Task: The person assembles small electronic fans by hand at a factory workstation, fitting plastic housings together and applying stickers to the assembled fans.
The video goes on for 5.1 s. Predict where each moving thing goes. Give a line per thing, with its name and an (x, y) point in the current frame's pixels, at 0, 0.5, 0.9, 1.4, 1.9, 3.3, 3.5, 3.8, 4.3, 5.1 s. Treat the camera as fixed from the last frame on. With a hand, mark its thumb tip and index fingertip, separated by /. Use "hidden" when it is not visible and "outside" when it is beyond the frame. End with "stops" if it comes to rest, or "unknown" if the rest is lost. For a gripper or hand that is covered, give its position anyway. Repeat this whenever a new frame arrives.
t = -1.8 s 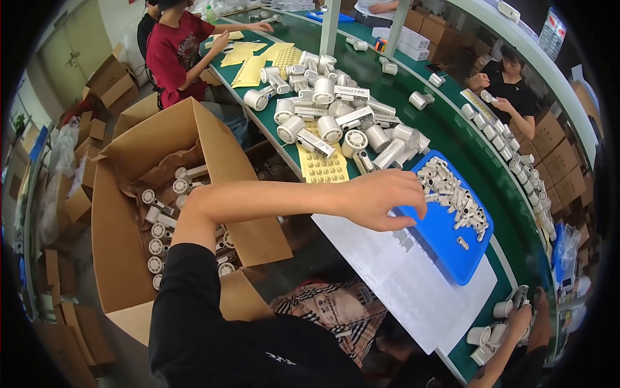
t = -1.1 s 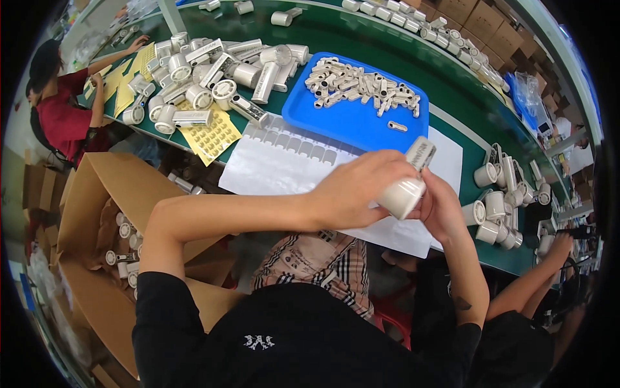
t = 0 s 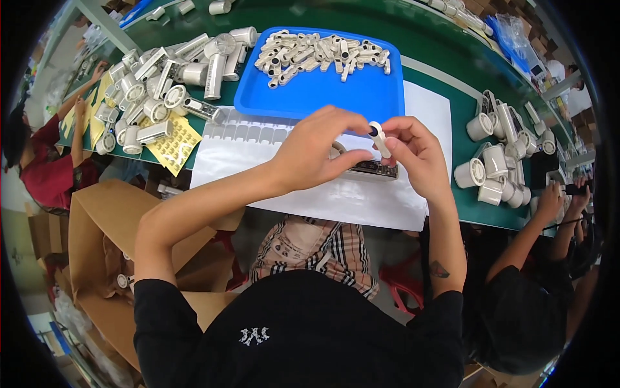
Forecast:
white handheld fan: (360, 163) (351, 161) (347, 166) (349, 161) (360, 156) (367, 183) (360, 175) (354, 172) (350, 163) (351, 164)
small white cover with round black display: (380, 140) (370, 151) (364, 164) (362, 162) (366, 158) hidden hidden (361, 179) (365, 169) (366, 170)
left hand: (363, 165)/(369, 124) (363, 167)/(367, 141) (347, 185)/(353, 155) (350, 170)/(358, 154) (355, 167)/(363, 153) (354, 187)/(356, 165) (351, 185)/(354, 156) (346, 182)/(360, 150) (328, 173)/(339, 148) (327, 185)/(336, 149)
right hand: (387, 139)/(380, 131) (376, 159)/(375, 142) (371, 171)/(371, 157) (373, 170)/(371, 157) (385, 158)/(380, 148) (364, 196)/(367, 164) (357, 192)/(360, 161) (368, 185)/(367, 160) (375, 174)/(369, 161) (370, 186)/(372, 162)

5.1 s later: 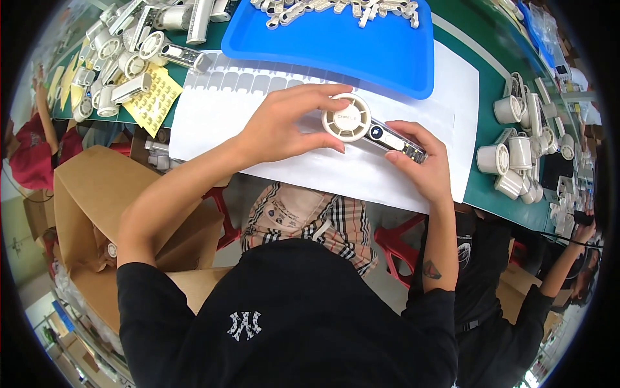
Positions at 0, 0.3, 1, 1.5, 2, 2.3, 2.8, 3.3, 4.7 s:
white handheld fan: (366, 126) (367, 124) (367, 122) (365, 100) (306, 45) (328, 82) (342, 100) (366, 114) (379, 133)
gray sticker: hidden hidden hidden hidden hidden hidden hidden (444, 100) (390, 142)
left hand: (335, 149)/(350, 106) (339, 145)/(355, 100) (338, 142)/(348, 99) (363, 130)/(368, 87) (342, 76)/(332, 40) (358, 108)/(346, 77) (366, 117)/(364, 94) (390, 126)/(392, 104) (399, 146)/(396, 119)

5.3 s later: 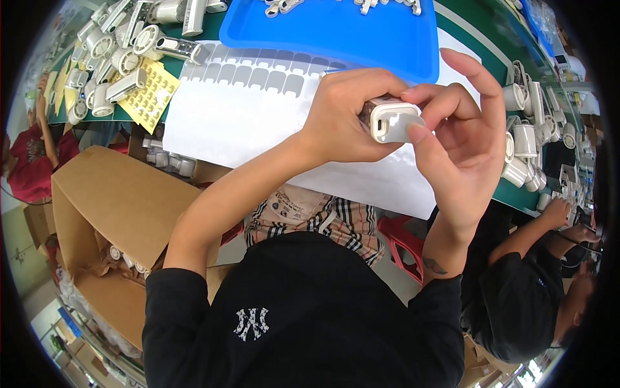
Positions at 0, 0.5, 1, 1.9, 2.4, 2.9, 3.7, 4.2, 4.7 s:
white handheld fan: (388, 120) (387, 119) (387, 119) (374, 99) (103, 94) (54, 113) hidden hidden hidden
white handheld fan: hidden hidden hidden hidden hidden hidden (519, 133) (448, 136) (392, 107)
gray sticker: (403, 127) (401, 124) (399, 123) (382, 100) hidden hidden hidden hidden hidden
right hand: (414, 127)/(444, 52) (411, 129)/(442, 53) (410, 130)/(443, 54) (415, 71)/(388, 55) (430, 139)/(424, 126) (434, 158)/(431, 145) (519, 133)/(537, 124) (440, 147)/(446, 108) (301, 117)/(316, 91)

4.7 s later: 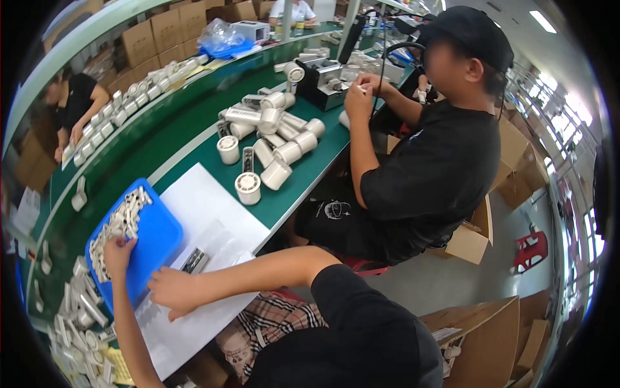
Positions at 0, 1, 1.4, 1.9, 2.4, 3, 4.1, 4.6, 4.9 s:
white handheld fan: (190, 266) (164, 293) (164, 294) (164, 288) (168, 287) (181, 279) (186, 281) (193, 271) (177, 276)
small white cover with round black display: hidden hidden hidden (158, 235) (232, 324) (189, 268) (188, 279) (185, 277) (183, 275)
left hand: (133, 243)/(123, 242) (139, 231)/(132, 235) (135, 230)/(129, 233) (156, 252)/(147, 247) (190, 304)/(163, 281) (187, 287)/(177, 274) (187, 291)/(174, 283) (192, 283)/(176, 275) (179, 291)/(161, 265)
right hand: (175, 316)/(166, 298) (179, 292)/(167, 282) (183, 283)/(171, 273) (158, 250)/(147, 232) (237, 350)/(222, 340) (196, 270)/(186, 262) (200, 277)/(184, 263) (208, 284)/(191, 267) (191, 272)/(181, 258)

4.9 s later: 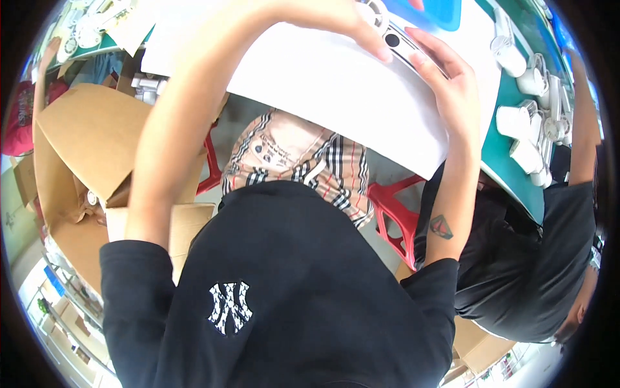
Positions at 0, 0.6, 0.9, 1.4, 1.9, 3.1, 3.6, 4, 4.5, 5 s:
white handheld fan: (391, 37) (389, 31) (390, 29) (388, 21) outside outside (399, 33) (412, 64) stops
small white cover with round black display: (400, 47) (410, 47) (412, 45) (407, 29) hidden hidden hidden hidden hidden hidden
gray sticker: hidden outside outside hidden hidden (306, 4) (517, 50) (473, 35) (468, 31) (469, 25)
left hand: (384, 50)/(408, 7) (366, 46)/(374, 6) (370, 40)/(375, 1) (382, 53)/outside unknown
right hand: (407, 60)/(411, 34) (423, 51)/(414, 43) (423, 51)/(414, 42) (433, 37)/(431, 26) (311, 19)/(315, 7) (307, 17)/(305, 9) (498, 67)/(529, 29) (451, 69)/(498, 23) stops

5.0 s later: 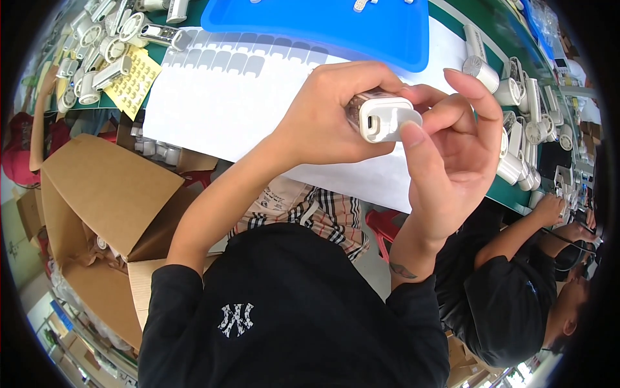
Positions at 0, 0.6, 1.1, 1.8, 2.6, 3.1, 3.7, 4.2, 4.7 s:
white handheld fan: (479, 64) (479, 64) (479, 64) (479, 64) (479, 64) (479, 64) (514, 69) (408, 128) (395, 109)
small white cover with round black display: hidden hidden hidden hidden hidden hidden hidden outside (399, 75)
right hand: (404, 132)/(453, 67) (400, 130)/(451, 69) (393, 128)/(427, 83) (397, 125)/(397, 103) (366, 133)/(369, 128) (469, 103)/(485, 87) (500, 75)/(517, 53) (326, 106)/(351, 89) (414, 87)/(400, 73)

